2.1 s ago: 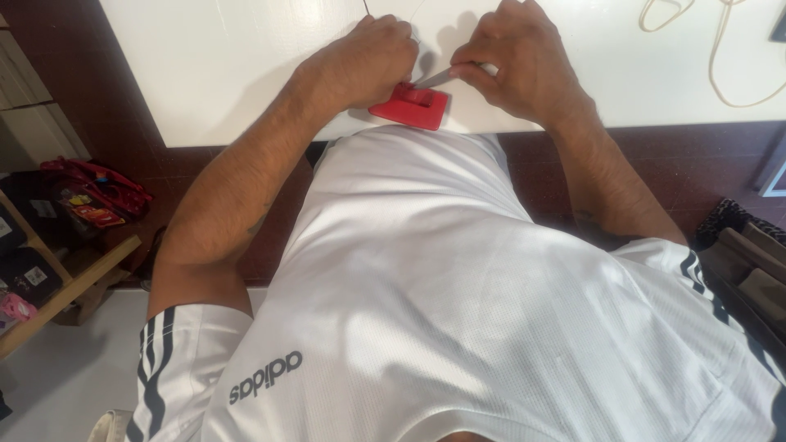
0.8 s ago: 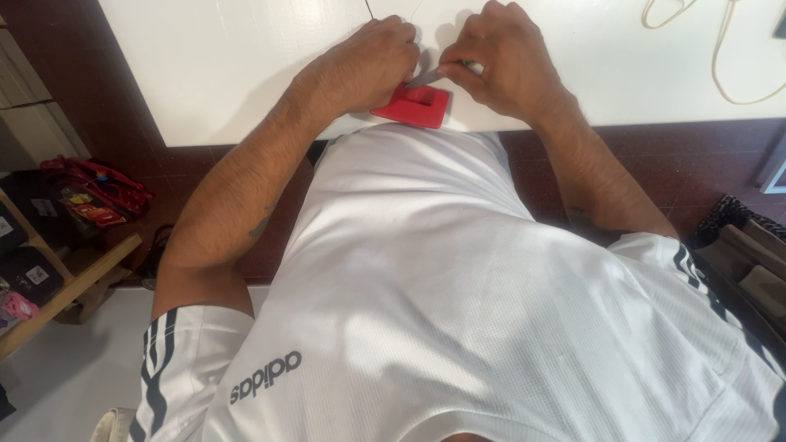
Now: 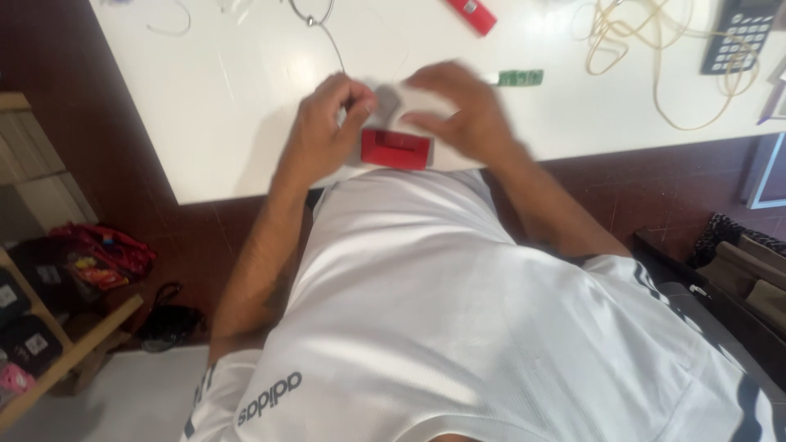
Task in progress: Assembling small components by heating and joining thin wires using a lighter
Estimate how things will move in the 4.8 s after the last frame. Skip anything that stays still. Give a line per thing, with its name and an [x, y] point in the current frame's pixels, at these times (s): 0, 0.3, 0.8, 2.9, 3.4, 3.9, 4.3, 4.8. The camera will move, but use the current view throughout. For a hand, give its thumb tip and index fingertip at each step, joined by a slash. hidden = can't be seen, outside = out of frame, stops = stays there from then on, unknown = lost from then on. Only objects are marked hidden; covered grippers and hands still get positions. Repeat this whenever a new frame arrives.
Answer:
black cord with silver bead: [332, 43] [325, 23] [356, 46] [308, 70] [312, 70] [325, 70] [319, 61] [333, 53]
left hand: [367, 100]/[364, 109] [366, 122]/[362, 120] [366, 114]/[368, 126] [287, 108]/[289, 113] [290, 108]/[291, 113] [288, 107]/[292, 113] [297, 109]/[302, 108] [279, 98]/[279, 91]
right hand: [406, 117]/[412, 85] [386, 124]/[375, 124] [384, 122]/[379, 119] unknown

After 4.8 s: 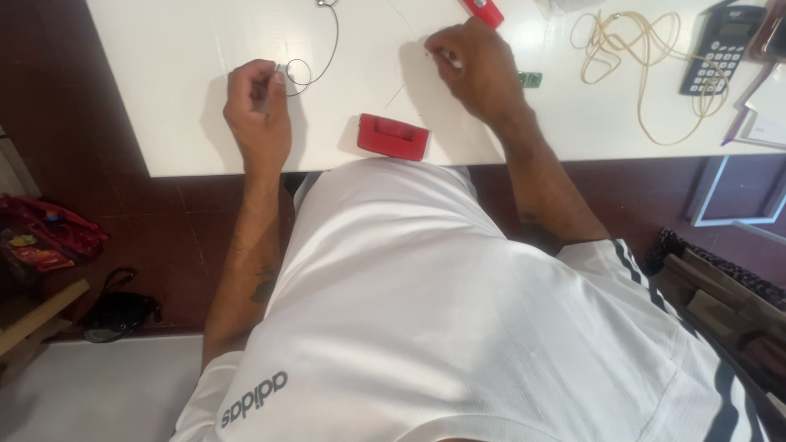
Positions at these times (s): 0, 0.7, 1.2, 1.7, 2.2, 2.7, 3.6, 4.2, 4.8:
thin pale thread: [394, 97] [394, 97] [393, 33] [411, 63] [408, 70] [385, 66] [389, 72] [396, 69] [392, 58]
left hand: [274, 76]/[274, 69] [275, 79]/[275, 70] [270, 85]/[266, 76] [268, 85]/[265, 80] [387, 96]/[387, 92] [381, 80]/[379, 75] [379, 76]/[378, 91] [373, 78]/[373, 84] [380, 80]/[378, 76]
right hand: [437, 54]/[430, 45] [406, 93]/[396, 88] [408, 81]/[404, 91] [420, 63]/[424, 30] [408, 57]/[423, 18] [385, 60]/[394, 29] [388, 57]/[404, 24] [409, 55]/[418, 33] [399, 52]/[409, 30]

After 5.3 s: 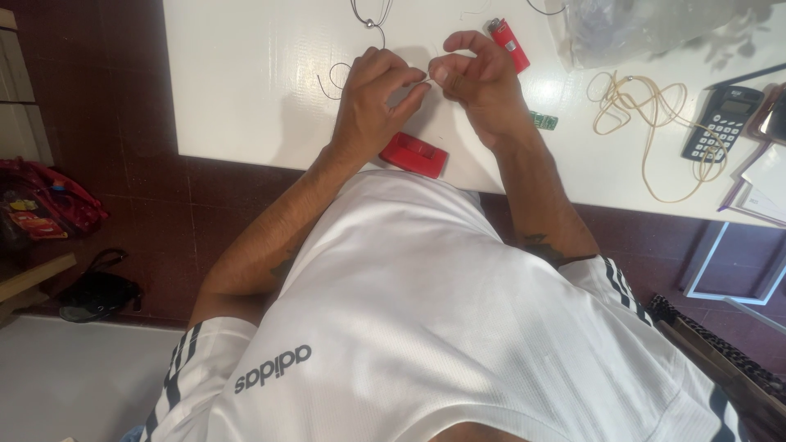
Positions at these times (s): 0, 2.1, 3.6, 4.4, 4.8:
thin pale thread: [429, 80] hidden hidden hidden [398, 103]
left hand: [426, 84]/[420, 82] [360, 94]/[359, 103] [355, 97]/[354, 93] [367, 93]/[370, 84] [394, 116]/[398, 109]

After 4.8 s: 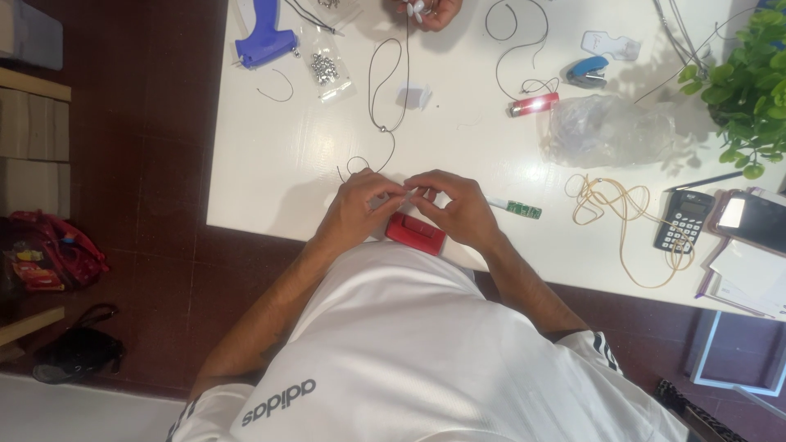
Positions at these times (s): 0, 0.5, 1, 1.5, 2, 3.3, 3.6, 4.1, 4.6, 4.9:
thin pale thread: [407, 190] [405, 197] [405, 201] [406, 202] [413, 205] [385, 254] [380, 252] [375, 252] [383, 259] [391, 258]
left hand: [403, 200]/[406, 195] [402, 208]/[403, 199] [401, 209]/[403, 198] [405, 213]/[405, 197] [411, 217]/[412, 198] [383, 257]/[397, 235] [377, 253]/[389, 228] [369, 250]/[376, 225] [379, 255]/[385, 234] [386, 256]/[388, 234]
right hand: [415, 202]/[405, 184] [420, 207]/[409, 195] [418, 213]/[407, 200] [415, 216]/[406, 201] [419, 221]/[414, 196] [383, 263]/[406, 234] [379, 263]/[401, 232] [379, 262]/[410, 236] [376, 271]/[410, 252] [388, 265]/[418, 248]

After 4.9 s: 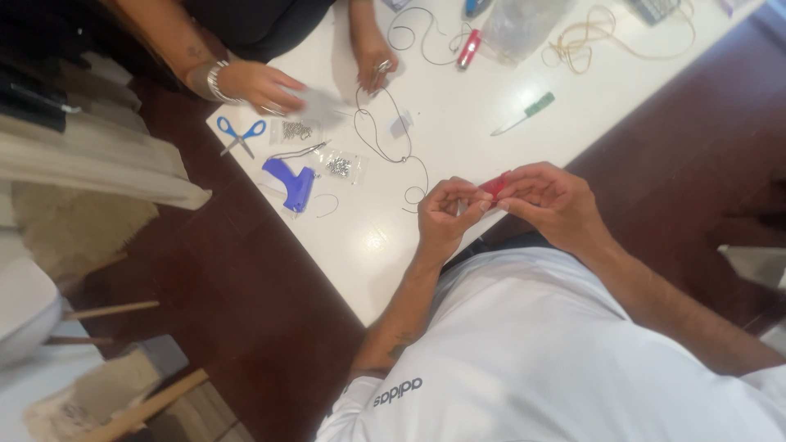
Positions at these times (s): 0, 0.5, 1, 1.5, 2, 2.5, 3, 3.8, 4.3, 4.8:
black cord with silver bead: [420, 163] [420, 163] [420, 163] [412, 158] [413, 160] [395, 158] [394, 148] [399, 144] [404, 147] [404, 151]
thin pale thread: [495, 201] [477, 166] hidden hidden hidden hidden hidden hidden hidden hidden
left hand: [491, 205]/[477, 190] [478, 171]/[458, 163] [426, 191]/[414, 187] [395, 217]/[393, 220] [403, 206]/[406, 207] [400, 137]/[399, 133] [391, 129]/[394, 127] [400, 126]/[403, 129] [393, 124]/[396, 132] [390, 126]/[391, 139]
right hand: [499, 207]/[503, 177] [481, 172]/[477, 149] [443, 154]/[435, 153] [401, 146]/[400, 144] [405, 144]/[408, 139] [405, 118]/[399, 115] [406, 118]/[400, 116] [407, 120]/[400, 117] [406, 121]/[403, 122] [404, 137]/[406, 139]

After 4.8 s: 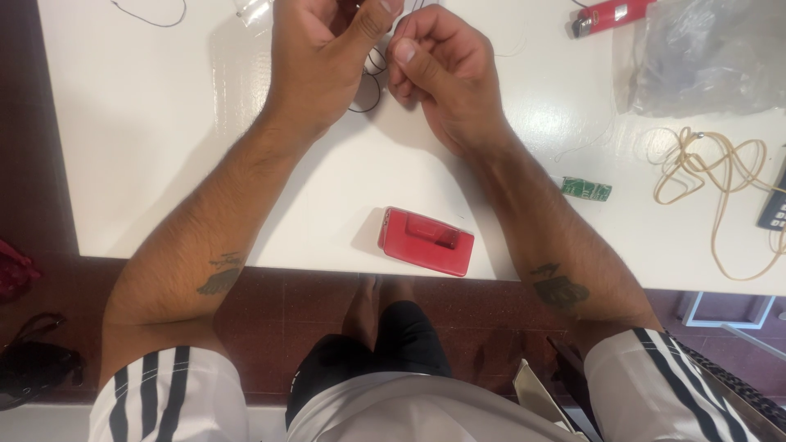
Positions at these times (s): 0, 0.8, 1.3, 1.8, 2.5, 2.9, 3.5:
black cord with silver bead: [381, 64] [383, 65] [381, 65] [384, 65] [385, 62] [369, 40] [390, 37]
left hand: outside/[373, 19] outside/[377, 30] outside/[387, 27] [408, 0]/[397, 24] outside/[387, 22] [411, 22]/[400, 19] [402, 26]/[404, 32]
right hand: [398, 45]/[399, 51] [397, 45]/[403, 53] [399, 42]/[404, 52] [400, 45]/[407, 58] [410, 29]/[412, 35] [428, 16]/[424, 19] [426, 20]/[420, 8]

